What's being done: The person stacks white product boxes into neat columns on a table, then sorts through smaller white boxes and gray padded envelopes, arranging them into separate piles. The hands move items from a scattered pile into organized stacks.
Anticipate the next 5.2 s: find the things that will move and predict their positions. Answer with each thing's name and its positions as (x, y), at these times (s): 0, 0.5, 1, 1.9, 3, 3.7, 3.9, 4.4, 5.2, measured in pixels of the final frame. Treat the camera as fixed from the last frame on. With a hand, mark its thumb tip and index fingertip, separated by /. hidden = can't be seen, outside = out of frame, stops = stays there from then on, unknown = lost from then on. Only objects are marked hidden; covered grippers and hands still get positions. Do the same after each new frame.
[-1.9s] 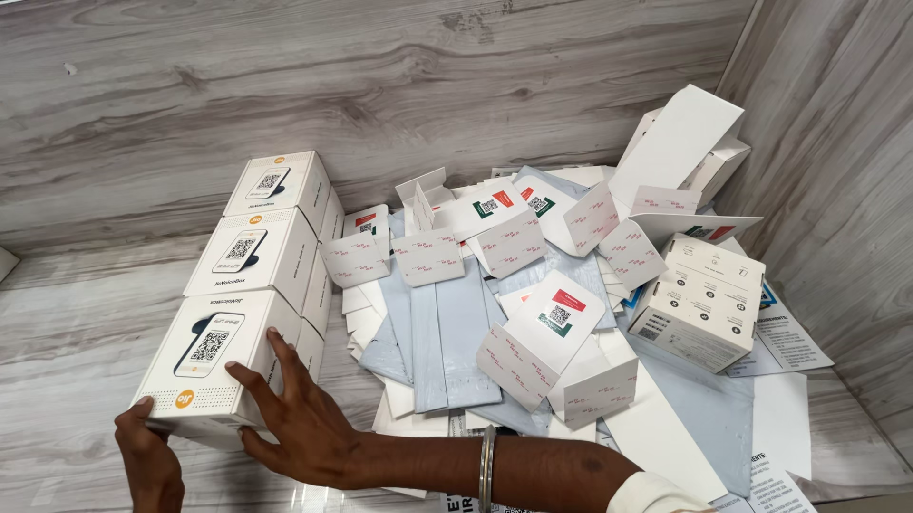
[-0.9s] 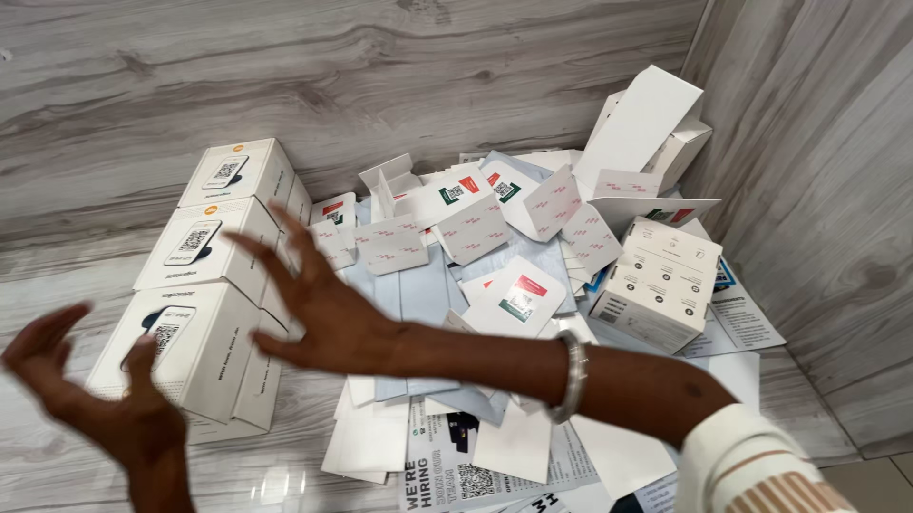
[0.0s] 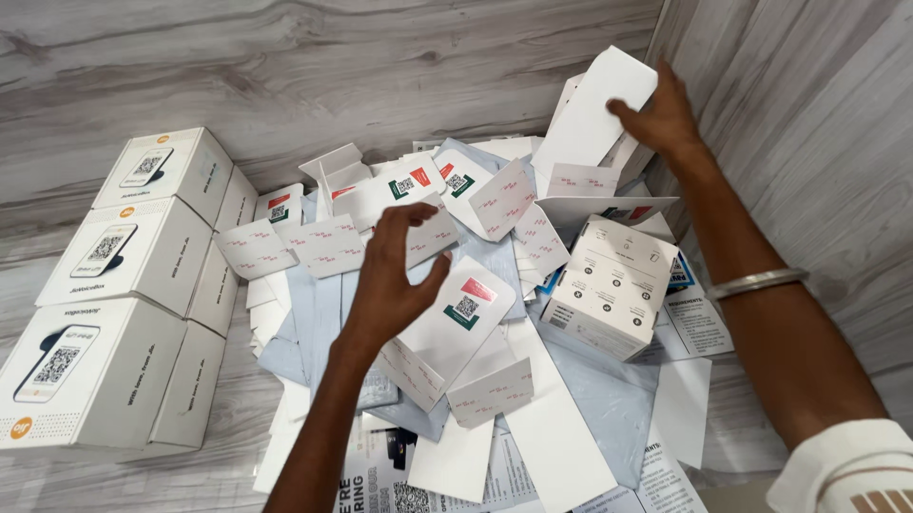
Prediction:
white Jio product box: (622, 143) (624, 143) (619, 145) (467, 134) (293, 236) (55, 218) (70, 227) (73, 203) (102, 150)
white folded QR stand: (593, 114) (601, 116) (598, 115) (471, 163) stops
left hand: (447, 258)/(432, 213) (441, 281)/(426, 240) (426, 296)/(412, 254) (432, 281)/(431, 244) (284, 262)/(289, 239) (14, 225)/(38, 234) (7, 227)/(68, 274) outside/(45, 232) (31, 158)/(77, 194)
right hand: (607, 107)/(654, 58) (604, 123)/(681, 77) (604, 160)/(677, 102) (491, 150)/(539, 50) (352, 310)/(377, 173) (141, 277)/(164, 193) (138, 293)/(140, 200) (140, 250)/(81, 199) (166, 218)/(106, 148)

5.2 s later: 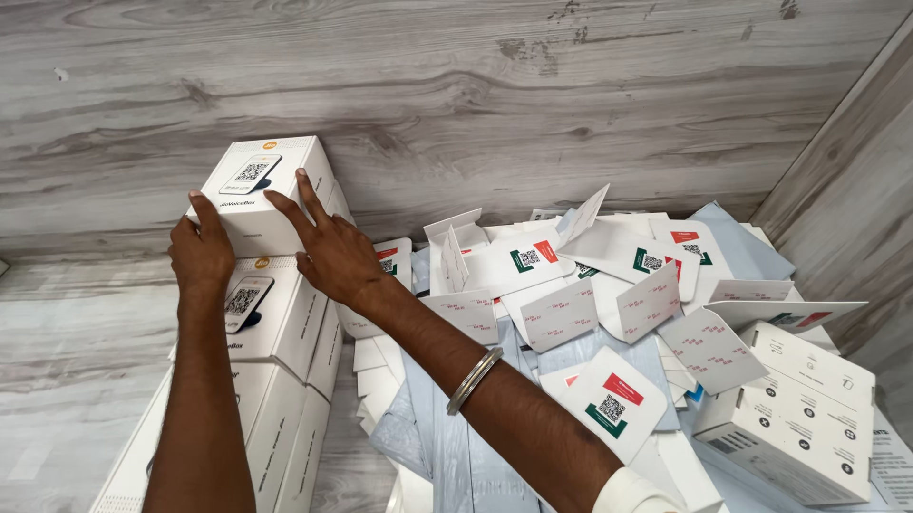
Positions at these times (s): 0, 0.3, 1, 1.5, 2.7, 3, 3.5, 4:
white Jio product box: (267, 192) (265, 189) (293, 192) stops
white Jio product box: (787, 410) (787, 410) (787, 410) (787, 410) (798, 399) (797, 404) (780, 393) (614, 368)
left hand: (198, 192)/(219, 226) (199, 191)/(217, 217) (288, 248)/(220, 235) (584, 353)/(569, 303) (811, 502)/(719, 382) (807, 509)/(734, 371) (769, 442)/(680, 350) (528, 407)/(513, 359)
right hand: (302, 260)/(271, 191) (291, 264)/(271, 190) (488, 243)/(473, 212) (812, 344)/(789, 273) (882, 379)/(872, 337) (870, 386)/(860, 341) (886, 430)/(900, 322) outside/(684, 336)

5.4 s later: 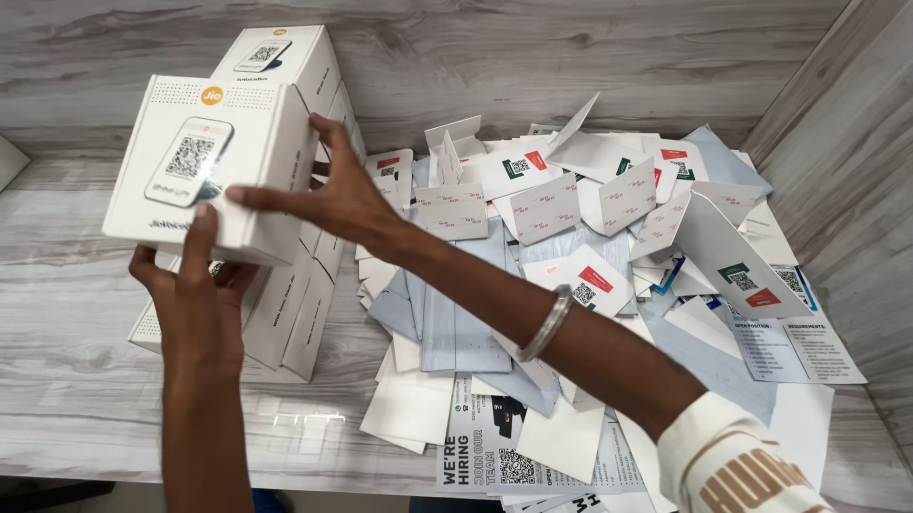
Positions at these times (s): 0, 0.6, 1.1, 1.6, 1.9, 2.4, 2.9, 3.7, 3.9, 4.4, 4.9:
white Jio product box: (211, 168) (214, 136) (219, 153) (218, 141) stops
white folded QR stand: (452, 208) (452, 208) (452, 208) (452, 208) (452, 208) (452, 208) (452, 208) (452, 208) (452, 208) (516, 215) (560, 257)
white folded QR stand: (502, 170) (502, 170) (502, 170) (502, 170) (502, 170) (502, 170) (502, 170) (502, 170) (502, 170) (546, 153) (653, 132)
white folded QR stand: (387, 178) (387, 178) (387, 178) (387, 178) (387, 178) (387, 178) (387, 178) (387, 178) (387, 178) (387, 178) (393, 208)
white folded QR stand: (455, 140) (455, 140) (455, 140) (455, 140) (455, 140) (455, 140) (455, 140) (455, 140) (455, 140) (491, 133) (607, 99)
white folded QR stand: (578, 296) (578, 296) (578, 296) (578, 296) (578, 296) (578, 296) (578, 296) (578, 296) (625, 298) (682, 292) (684, 302)
white folded QR stand: (644, 369) (644, 369) (644, 369) (644, 369) (644, 369) (644, 369) (644, 369) (644, 369) (678, 347) (768, 265) (858, 233)
white folded QR stand: (735, 256) (735, 256) (735, 256) (735, 256) (735, 256) (735, 256) (735, 256) (735, 256) (735, 256) (787, 218) (846, 212)
gray padded envelopes: (459, 313) (459, 313) (459, 313) (459, 313) (459, 313) (459, 313) (459, 313) (459, 313) (491, 289) (560, 289) (601, 326)
left hand: (213, 218)/(149, 232) (202, 160)/(140, 173) (201, 168)/(154, 194) (255, 189)/(179, 168) (426, 235)/(458, 203) (535, 288)/(537, 289) (493, 287)/(499, 275) (434, 284)/(379, 264) (453, 283)/(394, 268) (565, 309)/(486, 288) (406, 245)/(344, 243)
right hand: (255, 210)/(321, 124) (250, 205)/(293, 119) (252, 207)/(273, 124) (299, 179)/(303, 132) (411, 187)/(383, 160) (522, 276)/(480, 254) (491, 335)/(480, 296) (590, 429)/(588, 368) (619, 409)/(626, 348) (699, 330)/(741, 247) (750, 335)/(772, 274)

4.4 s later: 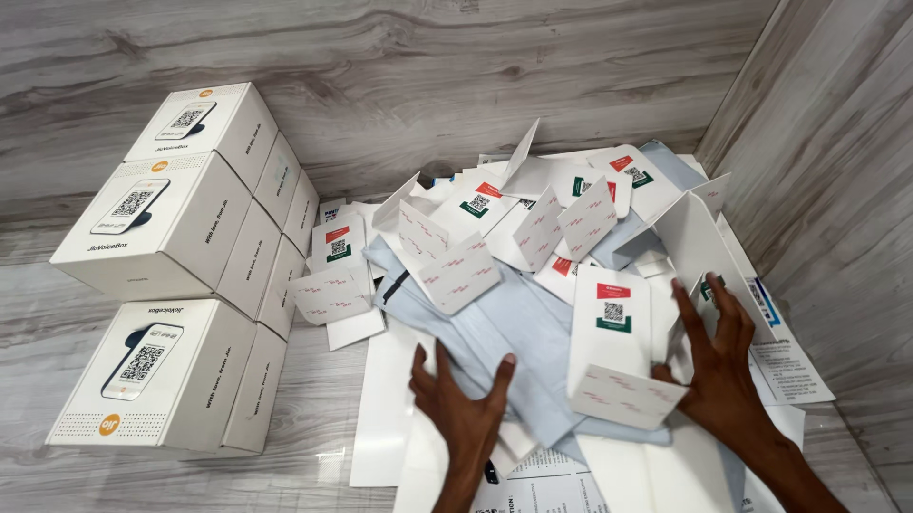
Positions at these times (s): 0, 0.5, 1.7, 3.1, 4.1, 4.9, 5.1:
white folded QR stand: (456, 271) (513, 304) (513, 304) (513, 304) (513, 304) (523, 302) (557, 292)
white folded QR stand: (456, 219) (505, 242) stops
white folded QR stand: (335, 276) (332, 275) (422, 258) (421, 260) stops
white folded QR stand: (395, 208) (449, 225) stops
white folded QR stand: (616, 342) (629, 345) (679, 345) (678, 346) (689, 340) stops
white folded QR stand: (668, 325) (718, 302) stops
white folded QR stand: (705, 261) (740, 263) stops
gray padded envelopes: (506, 342) (569, 363) stops
left hand: (515, 361)/(438, 344) (352, 308)/(292, 312) (373, 257)/(342, 227) (415, 271)/(390, 256) (428, 302)/(403, 276) (449, 297)/(411, 261) (451, 300)/(413, 263)
right hand: (652, 372)/(676, 286) (696, 378)/(711, 310) (661, 392)/(699, 339) (659, 386)/(696, 338) (685, 390)/(733, 343) (495, 329)/(543, 248) (530, 321)/(580, 231)

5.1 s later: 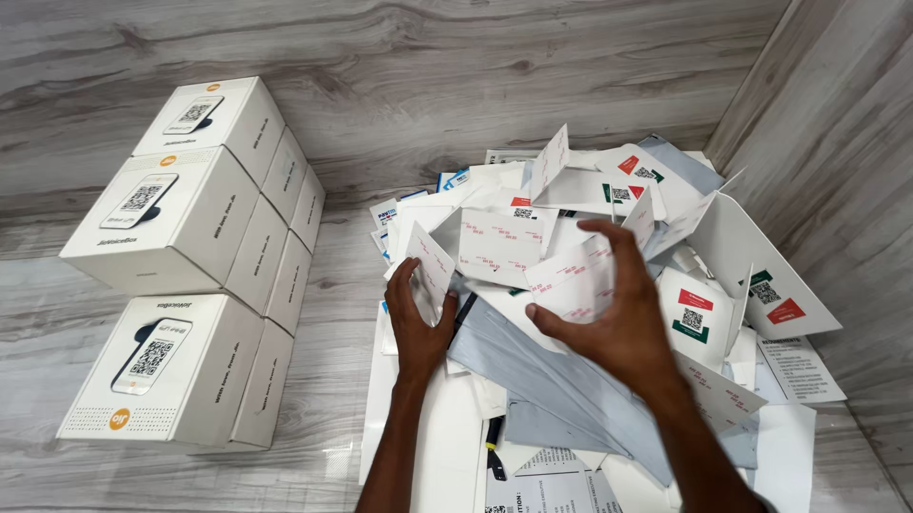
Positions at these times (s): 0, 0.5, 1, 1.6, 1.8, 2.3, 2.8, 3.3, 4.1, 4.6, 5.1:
white folded QR stand: (559, 288) (493, 242) (397, 263) (404, 269) (403, 266) (425, 279) (451, 273) (413, 275) (370, 273) (358, 278) (357, 310)
white folded QR stand: (506, 239) (506, 239) (506, 239) (511, 220) (467, 224) (473, 227) (449, 261) (405, 269) (360, 268) (352, 273) (348, 305)
white folded QR stand: (429, 261) (429, 261) hidden hidden hidden hidden hidden hidden (432, 253) (411, 253) (375, 216)
left hand: (453, 296)/(415, 259) (430, 295)/(420, 269) (365, 289)/(411, 250) (366, 290)/(417, 261) (381, 298)/(421, 280) (403, 297)/(436, 286) (400, 294)/(451, 279) (358, 298)/(426, 271) (320, 300)/(372, 262) (313, 310)/(355, 275) (306, 312)/(349, 268)
right hand: (533, 318)/(584, 228) (550, 306)/(602, 219) (483, 300)/(504, 268) (529, 283)/(546, 269) (502, 318)/(518, 311) (498, 320)/(508, 305) (496, 336)/(478, 328) (500, 324)/(480, 295) (444, 279)/(447, 260) (429, 279)/(429, 260) (428, 276)/(424, 250)

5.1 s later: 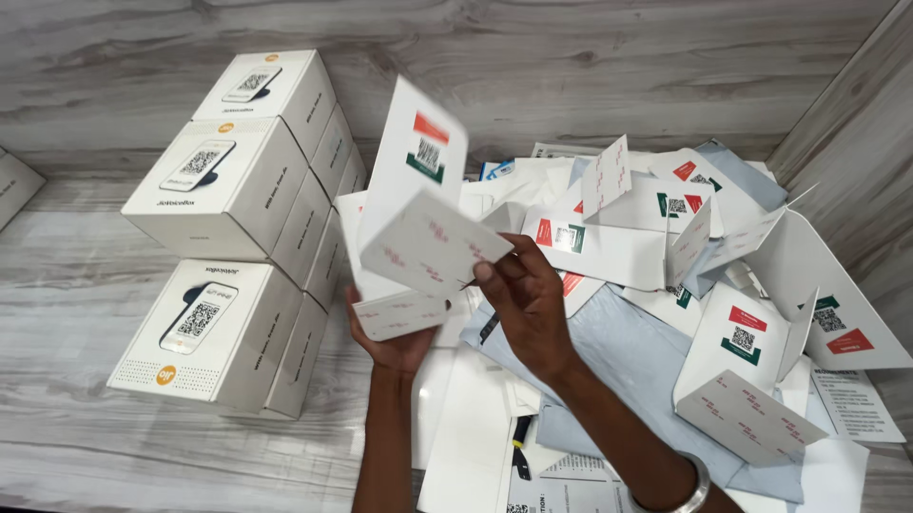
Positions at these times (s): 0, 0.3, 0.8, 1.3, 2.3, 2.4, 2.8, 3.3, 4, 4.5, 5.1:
white folded QR stand: (388, 292) (429, 309) (435, 260) (432, 266) (416, 268) (419, 264) (435, 263) (433, 273) (453, 301) (461, 317) (392, 268)
white folded QR stand: (388, 288) (429, 305) (435, 258) (432, 263) (416, 266) (419, 261) (435, 260) (433, 271) (453, 298) (461, 315) (392, 268)
white folded QR stand: (425, 200) (435, 220) (435, 250) (432, 259) (416, 261) (419, 257) (435, 258) (433, 268) (453, 297) (461, 313) (392, 268)
white folded QR stand: (499, 218) (499, 218) (499, 218) (499, 218) (461, 167) (466, 174) (443, 237) (432, 258) (448, 295) (453, 313) (384, 269)
left hand: (344, 290)/(389, 250) (376, 278)/(432, 256) (386, 277)/(444, 261) (394, 286)/(443, 259) (380, 286)/(423, 251) (377, 285)/(425, 254) (390, 281)/(439, 266) (386, 285)/(440, 266) (392, 287)/(456, 278) (388, 284)/(469, 298) (368, 280)/(389, 272)
right hand: (480, 267)/(477, 240) (473, 286)/(470, 269) (487, 300)/(475, 305) (512, 257)/(522, 221) (493, 209)/(482, 181) (498, 234)/(487, 208) (485, 293)/(467, 274) (460, 315)/(443, 303) (456, 299)/(446, 274) (499, 274)/(497, 257) (431, 286)/(434, 282)

